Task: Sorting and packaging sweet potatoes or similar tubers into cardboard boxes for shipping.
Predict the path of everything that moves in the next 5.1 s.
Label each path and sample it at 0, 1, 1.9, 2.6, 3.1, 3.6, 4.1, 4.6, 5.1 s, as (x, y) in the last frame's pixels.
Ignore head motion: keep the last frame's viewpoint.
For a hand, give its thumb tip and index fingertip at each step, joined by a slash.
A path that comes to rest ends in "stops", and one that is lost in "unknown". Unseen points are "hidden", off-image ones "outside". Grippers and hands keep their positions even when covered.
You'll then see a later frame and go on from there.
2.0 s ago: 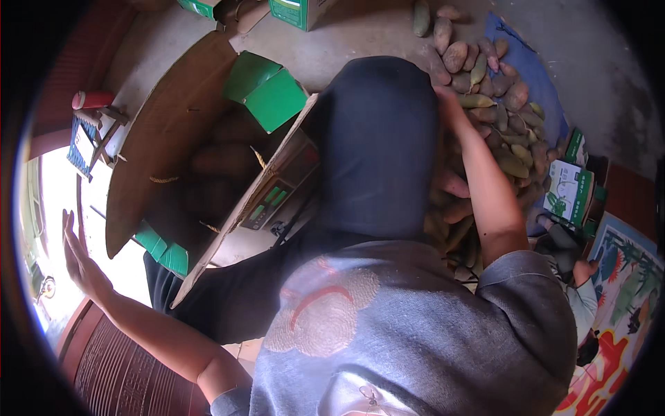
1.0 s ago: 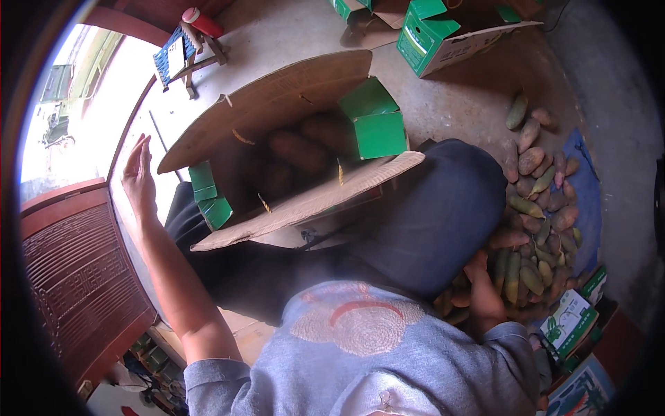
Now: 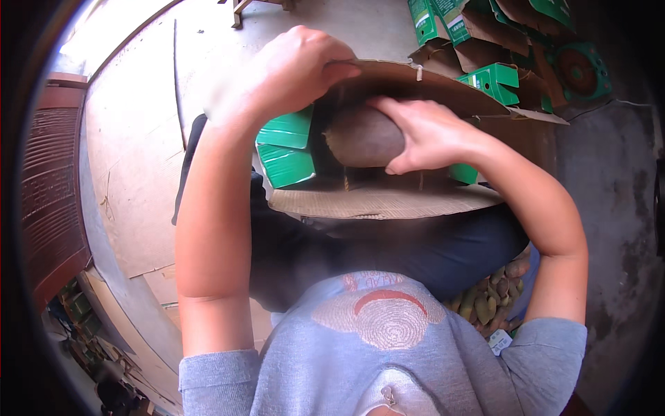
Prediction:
cardboard box with wide brown flaps and green tabs: (374, 146) (374, 146) (374, 146) (374, 146) (381, 134) (371, 135) (174, 114) (108, 250) (141, 301)
large reddish-brown sweet potato: (366, 137) (387, 123) (387, 123) (387, 123) (387, 123) hidden hidden hidden hidden
left hand: (353, 71)/(344, 60) (355, 71)/(352, 54) (261, 13)/(262, 1) (301, 7)/outside (329, 72)/(314, 64) (308, 63)/(293, 60) (118, 121)/(112, 122) (76, 236)/(74, 238) (88, 282)/(82, 264)
right hand: (399, 164)/(375, 106) (573, 133)/(573, 105) (466, 246)/(468, 238) (504, 232)/(507, 224) (476, 212)/(486, 214) (473, 188)/(480, 192) (269, 96)/(267, 100) (145, 264)/(149, 265) (143, 226)/(131, 216)

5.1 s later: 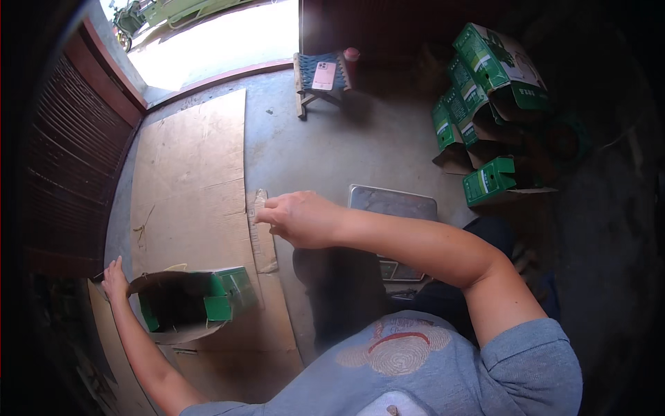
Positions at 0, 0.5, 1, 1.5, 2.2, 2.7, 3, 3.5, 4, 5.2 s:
green cardboard box with yellow rope handles: (499, 182) (499, 182) (505, 183) (505, 186) (499, 182) (476, 180) (422, 191) (397, 200) (401, 214) (413, 218)
left hand: (121, 276)/(121, 258) (341, 122)/(345, 98) (462, 130)/(459, 101) (461, 132)/(458, 113) unknown
right hand: (275, 232)/(262, 223) (476, 171)/(475, 160) (503, 197)/(514, 188) (521, 202)/(523, 197) (539, 188)/(539, 190) (471, 194)/(471, 194) (387, 232)/(386, 232) (474, 218)/(473, 220) (524, 222)/(527, 213) (429, 354)/(433, 350)

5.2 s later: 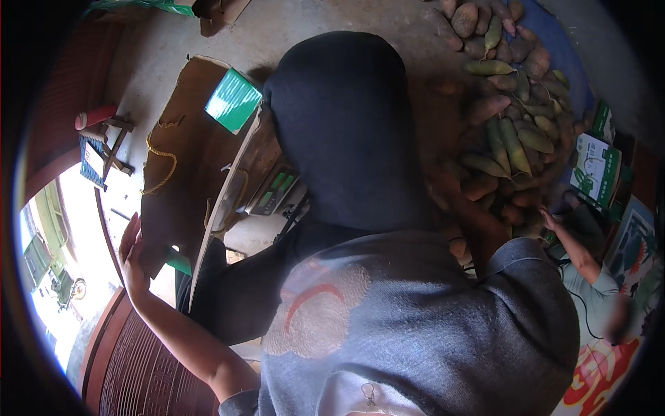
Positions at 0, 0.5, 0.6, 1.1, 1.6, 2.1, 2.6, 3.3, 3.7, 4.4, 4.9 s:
green cardboard box with yellow rope handles: (203, 172) (203, 172) (203, 172) (203, 172) (203, 172) (203, 172) (203, 172) (210, 183) (212, 188) (209, 174) (209, 174)
left hand: (140, 240)/(135, 215) (133, 246)/(129, 232) (125, 249)/(122, 240) (116, 262)/(110, 255) (105, 251)/(99, 241) (100, 251)/(96, 241) (124, 221)/(114, 205) (136, 228)/(137, 213) (138, 231)/(139, 215) (137, 226)/(132, 207) (121, 218)/(120, 199)
right hand: (431, 183)/(433, 173) (439, 202)/(445, 188) (434, 192)/(438, 180) (423, 173)/(425, 167) (404, 97)/(406, 93) (376, 103)/(376, 85) outside (230, 179)/(217, 162) (242, 171)/(226, 159) outside (425, 72)/(425, 71)

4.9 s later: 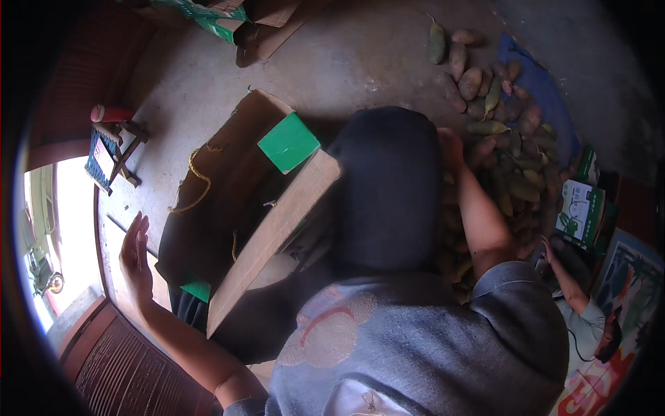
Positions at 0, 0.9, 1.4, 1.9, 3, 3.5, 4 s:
green cardboard box with yellow rope handles: (241, 203) (241, 203) (241, 203) (241, 203) (244, 221) (242, 208) (242, 208)
white and green printed carton: hidden hidden hidden hidden (480, 173) (480, 173) (494, 145)
left hand: (141, 234)/(139, 214) (131, 243)/(128, 229) (133, 244)/(128, 231) (155, 237)/(150, 218) (165, 250)/(166, 229) (143, 248)/(143, 229) (135, 242)/(136, 222)
right hand: (433, 135)/(432, 133) (404, 177)/(392, 163) (425, 152)/(425, 140) (349, 66)/outside (214, 224)/(199, 217) (449, 57)/(448, 57) (521, 181)/(510, 185)

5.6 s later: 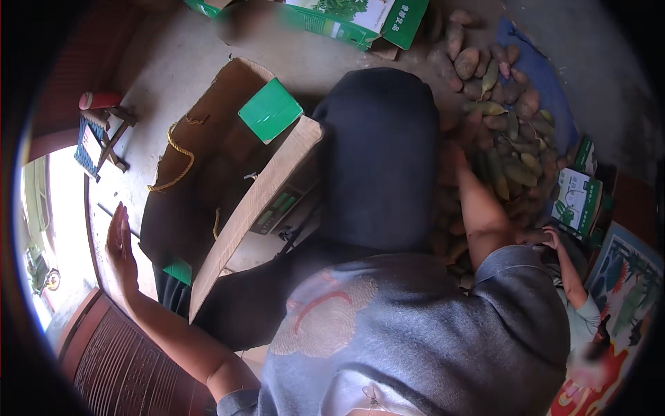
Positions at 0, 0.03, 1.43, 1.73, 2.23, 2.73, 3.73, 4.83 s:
long mottled brown sweet potato: hidden hidden hidden outside (212, 168) hidden hidden hidden
left hand: (125, 221)/(120, 204) (124, 222)/(119, 205) (109, 222)/(107, 204) (131, 221)/(127, 201) (146, 230)/(146, 214) (146, 228)/(147, 214) (103, 244)/(98, 229) (102, 235)/(93, 221)
right hand: (440, 146)/(443, 141) (437, 151)/(441, 144) (451, 100)/(458, 84) outside (227, 169)/(203, 157) (201, 166)/(190, 160) (447, 155)/(449, 147) (435, 132)/(439, 123)

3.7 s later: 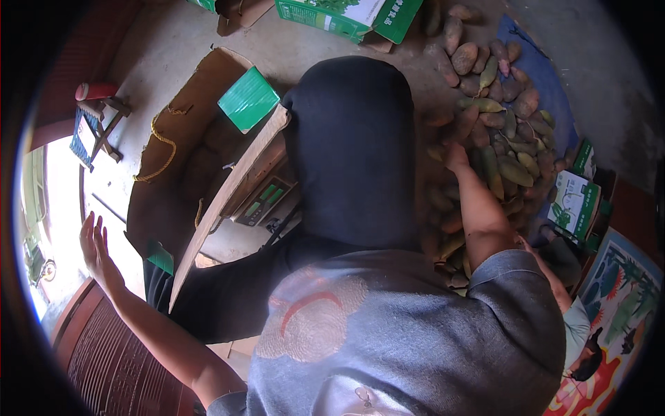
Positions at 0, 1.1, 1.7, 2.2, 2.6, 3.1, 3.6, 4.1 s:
long yellow-green tuber: hidden hidden outside (235, 144) (248, 153) stops
left hand: (93, 230)/(89, 215) (91, 221)/(83, 207) (126, 206)/(120, 188) (134, 209)/(128, 191) (135, 210)/(129, 190) (106, 224)/(102, 205) (97, 248)/(92, 232) (109, 263)/(105, 252)
right hand: (443, 150)/(445, 142) (431, 126)/(436, 117) unknown

